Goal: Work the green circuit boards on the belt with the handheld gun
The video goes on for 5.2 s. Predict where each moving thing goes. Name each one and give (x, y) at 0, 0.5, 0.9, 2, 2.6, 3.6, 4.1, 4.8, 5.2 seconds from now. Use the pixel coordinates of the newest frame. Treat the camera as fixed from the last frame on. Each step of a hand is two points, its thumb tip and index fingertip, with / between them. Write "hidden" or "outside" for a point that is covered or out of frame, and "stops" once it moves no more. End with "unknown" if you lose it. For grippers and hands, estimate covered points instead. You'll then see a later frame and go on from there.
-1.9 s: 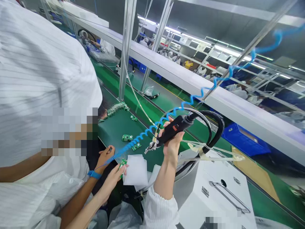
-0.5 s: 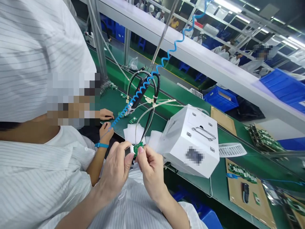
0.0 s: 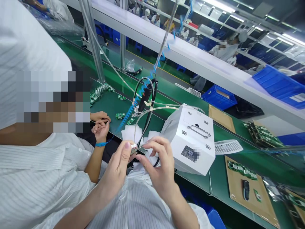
green circuit board with small display: (138, 150) (155, 158) (161, 145) (157, 136) (165, 134) (205, 118) (195, 122) (190, 134) (177, 139)
left hand: (128, 143)/(135, 149) (147, 147)/(149, 158) (150, 139)/(154, 144) (147, 132)/(152, 135) (166, 130)/(170, 136) (212, 115)/(206, 121) (198, 125)/(196, 124) (169, 127)/(175, 124) (175, 130)/(179, 129)
right hand: (140, 154)/(144, 147) (153, 160)/(153, 156) (171, 146)/(174, 144) (170, 147)/(166, 152) (203, 123)/(200, 125) (220, 115)/(207, 117) (208, 120)/(204, 122) (202, 127)/(199, 128) (186, 129)/(182, 130)

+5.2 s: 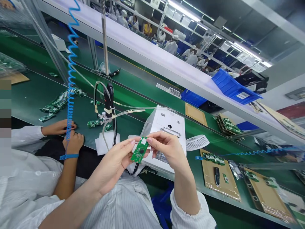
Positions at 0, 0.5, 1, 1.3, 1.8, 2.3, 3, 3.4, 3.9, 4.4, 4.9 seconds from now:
black handheld screwdriver gun: (109, 101) (109, 101) (109, 101) (109, 101) (109, 101) (112, 99) (122, 107) (122, 108) (126, 106) (119, 107) (118, 108)
green circuit board with small display: (140, 150) (139, 151) (134, 152) (106, 161) (91, 158) (101, 138) (121, 129) (121, 131) stops
left hand: (138, 140)/(144, 137) (136, 143)/(146, 138) (133, 147)/(138, 142) (109, 157)/(109, 157) (90, 156)/(90, 156) (99, 137)/(100, 137) (122, 130)/(122, 128) (121, 131)/(121, 129) (121, 131)/(122, 129) (120, 133)/(119, 125) (120, 133)/(119, 126)
right hand: (148, 138)/(146, 139) (145, 139)/(143, 139) (139, 141)/(138, 142) (109, 143)/(103, 135) (112, 124)/(115, 121) (108, 100)/(113, 97) (122, 103)/(123, 107) (121, 104)/(123, 108) (126, 101)/(127, 106) (120, 103)/(120, 108) (117, 104)/(119, 110)

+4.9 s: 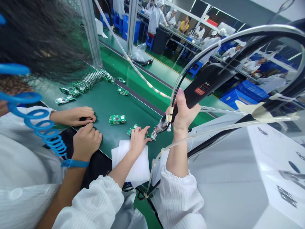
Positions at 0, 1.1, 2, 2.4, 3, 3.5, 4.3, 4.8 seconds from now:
black handheld screwdriver gun: (196, 93) (251, 87) (197, 103) (195, 106) (201, 97) (199, 98) (200, 101) (198, 102)
left hand: (150, 137)/(150, 127) (150, 137)/(150, 130) (148, 136)/(149, 134) (148, 136)/(149, 134) (145, 126)/(151, 113) (151, 119)/(169, 103) (144, 121)/(150, 105) (148, 137)/(151, 129)
right hand: (179, 88)/(174, 101) (229, 66)/(207, 84) (180, 95)/(174, 110) (178, 95)/(173, 112) (175, 98)/(171, 104) (176, 100)/(170, 105) (180, 101)/(173, 106) (180, 101)/(173, 107)

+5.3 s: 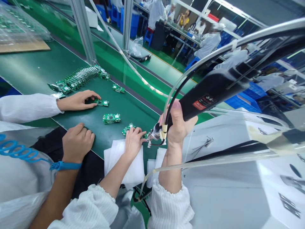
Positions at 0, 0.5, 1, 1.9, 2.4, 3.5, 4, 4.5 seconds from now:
black handheld screwdriver gun: (198, 102) (192, 104) (243, 67) (238, 74) (199, 89) (136, 82) (131, 84) (131, 84)
green circuit board with small display: (145, 136) (145, 136) (145, 135) (131, 127) (115, 114) (109, 179) outside outside
green circuit board: (127, 130) (127, 130) (127, 130) (125, 129) (113, 115) (101, 189) outside hidden
green circuit board: (112, 118) (112, 118) (112, 118) (112, 118) (110, 115) (95, 183) outside outside
left hand: (144, 137)/(146, 134) (143, 137)/(146, 134) (145, 138)/(147, 133) (133, 130)/(131, 124) (117, 119)/(117, 113) (112, 169)/(107, 168) unknown
right hand: (173, 99)/(167, 112) (170, 99)/(166, 112) (215, 56)/(194, 84) (214, 59)/(206, 71) (188, 74)/(188, 81) (127, 77)/(134, 79) outside outside

